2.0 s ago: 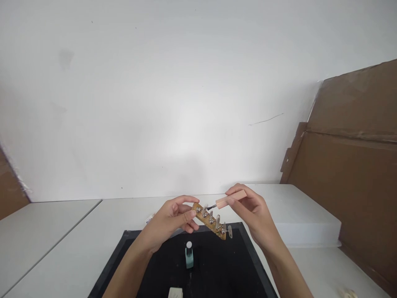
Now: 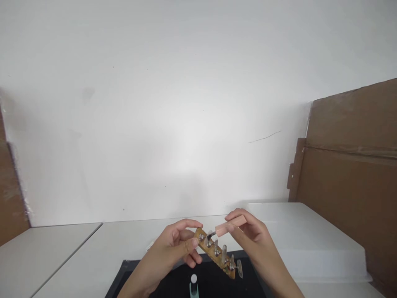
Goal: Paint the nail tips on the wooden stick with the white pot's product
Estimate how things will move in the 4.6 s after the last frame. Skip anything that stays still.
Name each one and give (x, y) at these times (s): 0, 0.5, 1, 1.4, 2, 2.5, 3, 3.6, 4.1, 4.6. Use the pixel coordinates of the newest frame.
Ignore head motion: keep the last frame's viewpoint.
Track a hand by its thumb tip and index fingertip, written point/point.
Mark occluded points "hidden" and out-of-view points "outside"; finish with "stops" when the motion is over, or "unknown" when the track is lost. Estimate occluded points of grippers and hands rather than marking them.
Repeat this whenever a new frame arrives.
pink-handled nail polish brush: (228, 226) (227, 228) (228, 231) (233, 231) (234, 235) (239, 226) (235, 226) (239, 241) (247, 233) (259, 250)
right hand: (226, 220)/(224, 230) (227, 222)/(225, 234) (226, 225)/(225, 240) (232, 223)/(232, 236) (232, 228)/(230, 240) (236, 221)/(234, 227) (231, 223)/(229, 227) (236, 235)/(237, 247) (245, 227)/(245, 243) (257, 240)/(255, 258)

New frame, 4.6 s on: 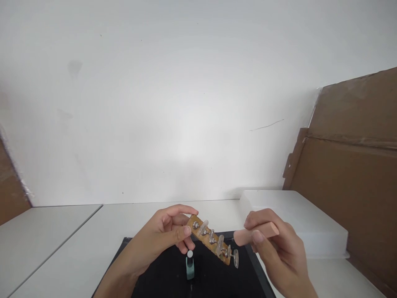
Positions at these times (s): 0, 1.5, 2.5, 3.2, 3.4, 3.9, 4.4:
pink-handled nail polish brush: (253, 234) (228, 219) (225, 222) (245, 212) (252, 216) (250, 237) (247, 237)
left hand: (196, 225)/(198, 215) (194, 224)/(199, 215) (192, 227)/(198, 217) (192, 218)/(195, 213) (190, 216)/(193, 213) (187, 215)/(192, 210) (187, 214)/(192, 208)
right hand: (253, 226)/(248, 242) (227, 199)/(225, 212) (222, 201)/(222, 215) (250, 198)/(246, 207) (257, 203)/(256, 216) (250, 224)/(246, 233) (242, 225)/(242, 237)

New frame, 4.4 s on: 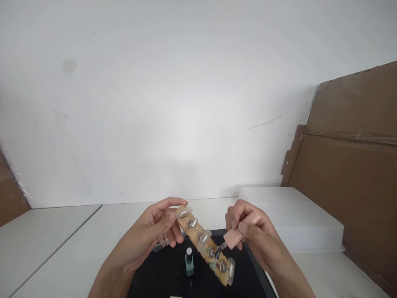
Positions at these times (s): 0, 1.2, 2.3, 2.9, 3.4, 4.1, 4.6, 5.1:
wooden stick with clear nail tips: (203, 243) (202, 242) (202, 240) (205, 246) (209, 262) (211, 265) (212, 262) (216, 263)
pink-handled nail polish brush: (239, 232) (240, 234) (238, 224) (246, 220) (239, 225) (228, 226) (230, 229) (235, 233)
left hand: (182, 211)/(187, 206) (180, 211)/(185, 206) (180, 212)/(184, 208) (185, 212)/(189, 210) (194, 220)/(200, 218) (198, 225)/(204, 221) (199, 225)/(204, 219) (201, 227)/(207, 220)
right hand: (234, 221)/(235, 232) (236, 227)/(237, 234) (231, 217)/(234, 225) (241, 210)/(242, 221) (239, 220)/(234, 226) (227, 222)/(221, 226) (225, 228)/(223, 231) (229, 232)/(228, 236)

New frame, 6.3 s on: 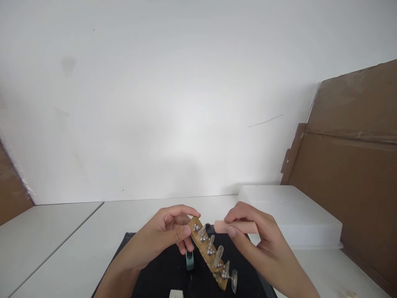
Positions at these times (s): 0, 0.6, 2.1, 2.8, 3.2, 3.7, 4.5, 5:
pink-handled nail polish brush: (233, 227) (234, 222) (235, 236) (238, 239) (231, 233) (236, 233) (237, 231) (235, 237)
left hand: (196, 225)/(201, 218) (194, 225)/(201, 220) (197, 234)/(203, 225) (196, 232)/(202, 225) (197, 234)/(203, 226) (195, 232)/(201, 225) stops
right hand: (229, 225)/(228, 231) (228, 220)/(227, 228) (227, 233)/(231, 242) (230, 236)/(231, 243) (225, 231)/(229, 240) (229, 228)/(234, 240) (230, 227)/(234, 238) (228, 231)/(231, 240)

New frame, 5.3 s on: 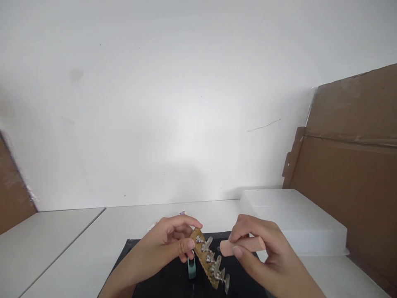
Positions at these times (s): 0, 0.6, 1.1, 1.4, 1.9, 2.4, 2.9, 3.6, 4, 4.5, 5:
wooden stick with clear nail tips: (206, 258) (204, 257) (202, 253) (201, 251) stops
pink-handled nail polish brush: (241, 246) (240, 245) (243, 246) (245, 246) (245, 247) (246, 249) (247, 252) (240, 254) stops
left hand: (198, 238)/(202, 230) (196, 237)/(200, 230) (194, 233)/(198, 225) (192, 230)/(195, 223) (190, 226)/(193, 219) (191, 225)/(194, 218) (190, 224)/(193, 217) (191, 225)/(194, 217) (190, 228)/(194, 220) stops
right hand: (233, 242)/(236, 252) (233, 240)/(236, 253) (236, 240)/(240, 255) (235, 240)/(241, 256) (237, 238)/(244, 256) (236, 243)/(244, 261) (238, 244)/(245, 262) (237, 256)/(230, 258) (236, 254)/(229, 256) (239, 256)/(229, 257) (239, 257)/(228, 260)

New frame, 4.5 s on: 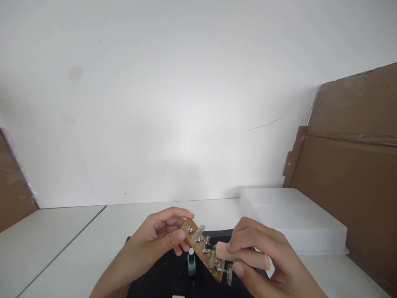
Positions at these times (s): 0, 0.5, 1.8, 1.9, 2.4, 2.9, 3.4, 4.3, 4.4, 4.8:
pink-handled nail polish brush: (240, 256) (239, 256) (240, 254) (240, 253) (242, 251) (240, 253) (239, 255) (242, 271) (239, 264) (238, 251)
right hand: (238, 257)/(229, 258) (239, 257)/(228, 261) (237, 253)/(228, 257) (238, 253)/(227, 254) (239, 250)/(229, 253) (238, 254)/(230, 258) (237, 254)/(229, 259) (235, 274)/(229, 277) (235, 266)/(227, 269) (235, 249)/(229, 255)

